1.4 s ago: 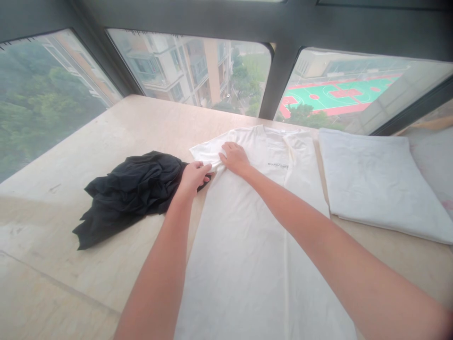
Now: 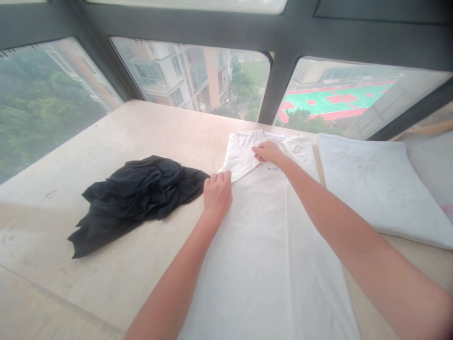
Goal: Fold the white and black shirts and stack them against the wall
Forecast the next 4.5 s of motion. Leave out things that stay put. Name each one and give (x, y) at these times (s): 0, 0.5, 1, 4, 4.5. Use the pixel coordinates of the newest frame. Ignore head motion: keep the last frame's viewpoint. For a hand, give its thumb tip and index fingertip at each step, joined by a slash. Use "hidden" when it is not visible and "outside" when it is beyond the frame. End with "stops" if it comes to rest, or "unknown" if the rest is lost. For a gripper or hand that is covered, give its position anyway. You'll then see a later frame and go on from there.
white T-shirt: (262, 231) (262, 227) (262, 226) (292, 250) (306, 265)
left hand: (224, 184)/(229, 177) (218, 180)/(221, 182) (223, 179)/(226, 180) outside outside
right hand: (252, 149)/(256, 155) (242, 146)/(239, 145) (236, 141)/(235, 142) (280, 166)/(281, 163) (303, 215)/(297, 200)

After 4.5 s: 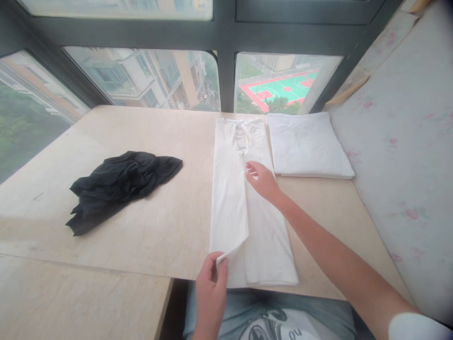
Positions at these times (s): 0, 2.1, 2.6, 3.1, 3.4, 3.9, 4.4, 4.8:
white T-shirt: (248, 203) (237, 202) (244, 205) (242, 204) (239, 199) (242, 201) stops
right hand: (248, 174)/(244, 164) (214, 119)/(217, 118) (236, 127)/(235, 128) (244, 158)/(240, 152) (279, 251)/(270, 243) (291, 287)/(274, 275) (292, 278)/(281, 276) (291, 274)/(282, 275)

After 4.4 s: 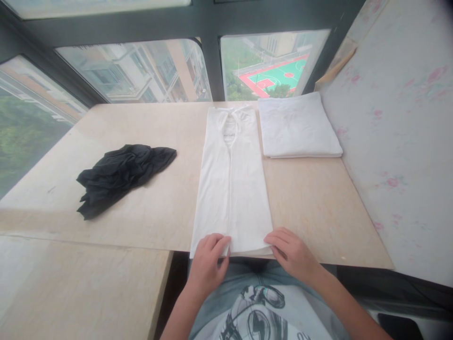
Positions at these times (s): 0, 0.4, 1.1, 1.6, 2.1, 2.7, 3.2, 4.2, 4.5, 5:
white T-shirt: (231, 181) (232, 181) (233, 180) (233, 182) (234, 177) (236, 180) (237, 185) (237, 207) (232, 178) (232, 171)
left hand: (225, 252)/(231, 241) (231, 253)/(238, 245) (239, 251)/(246, 248) (232, 255)/(237, 248) (228, 257)/(234, 240) (237, 261)/(240, 237) (219, 260)/(231, 250) (192, 261)/(207, 264) (199, 151)/(202, 151) (200, 137)/(200, 134)
right hand: (275, 246)/(265, 245) (274, 243)/(266, 244) (274, 248)/(261, 246) (269, 255)/(260, 249) (250, 257)/(242, 236) (257, 260)/(249, 235) (270, 257)/(258, 250) (301, 249)/(287, 252) (252, 140)/(252, 140) (241, 128)/(240, 125)

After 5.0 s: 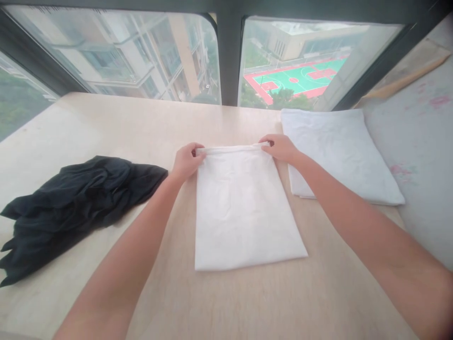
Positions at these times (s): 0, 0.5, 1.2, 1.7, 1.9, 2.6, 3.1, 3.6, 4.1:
white T-shirt: (243, 206) (243, 203) (245, 205) (244, 214) (241, 211) (251, 238) hidden outside (341, 151)
left hand: (204, 155)/(204, 149) (195, 188)/(192, 182) (213, 276)/(208, 277) (209, 270)/(196, 275) (207, 260)/(195, 250) (201, 298)/(201, 290) unknown
right hand: (260, 147)/(259, 143) (282, 175)/(276, 168) (298, 248)/(295, 247) (298, 247)/(304, 247) (295, 239)/(294, 232) (332, 254)/(322, 259) unknown

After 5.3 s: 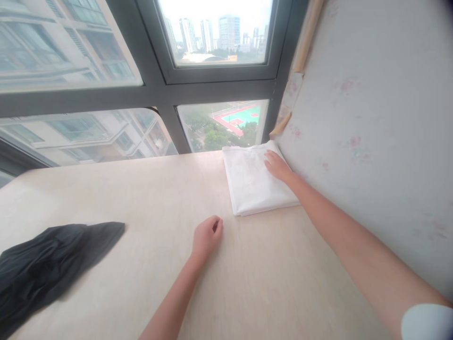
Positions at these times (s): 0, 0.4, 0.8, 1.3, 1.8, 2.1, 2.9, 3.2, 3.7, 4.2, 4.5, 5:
black T-shirt: (50, 264) (50, 264) (50, 264) (50, 264) (88, 265) (185, 273) (210, 278) (213, 274) (211, 268) (203, 311) (204, 315) (190, 328)
left hand: (220, 221)/(220, 230) (222, 221)/(221, 230) (218, 221)/(221, 224) (117, 259)/(103, 246) (128, 268)/(126, 261) (218, 309)/(213, 305) (177, 319)/(181, 304) outside/(135, 306) (141, 324)/(148, 302) (126, 324)/(128, 315) (128, 307)/(130, 296) (134, 287)/(142, 270)
right hand: (262, 159)/(263, 155) (260, 156)/(262, 149) (232, 250)/(222, 237) (229, 255)/(224, 239) (230, 254)/(224, 240) (235, 252)/(231, 243) (249, 242)/(250, 235) (250, 241)/(250, 231) (225, 251)/(223, 240) outside (236, 326)/(225, 289) outside

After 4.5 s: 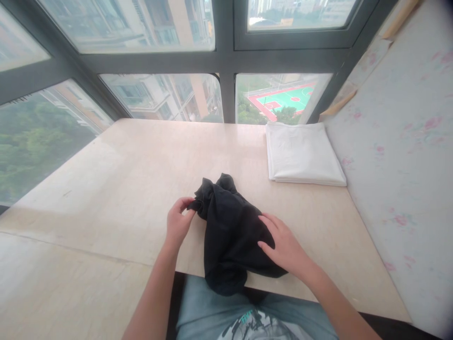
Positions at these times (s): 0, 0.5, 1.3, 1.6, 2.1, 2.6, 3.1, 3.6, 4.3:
black T-shirt: (234, 234) (227, 235) (237, 245) (238, 249) (233, 245) (233, 247) (232, 250) (236, 257) (235, 250)
left hand: (195, 206)/(194, 202) (205, 192)/(208, 184) (247, 173)/(247, 168) (254, 170)/(252, 163) (219, 189)/(215, 181) (214, 207)/(214, 203) (210, 199)/(207, 193) (234, 249)/(230, 245) (221, 252)/(215, 259)
right hand: (262, 239)/(258, 217) (254, 254)/(241, 253) (270, 209)/(267, 190) (257, 174)/(246, 160) (258, 196)/(251, 191) (246, 181)/(246, 174) (257, 208)/(254, 207) (230, 218)/(226, 220) (242, 159)/(230, 157)

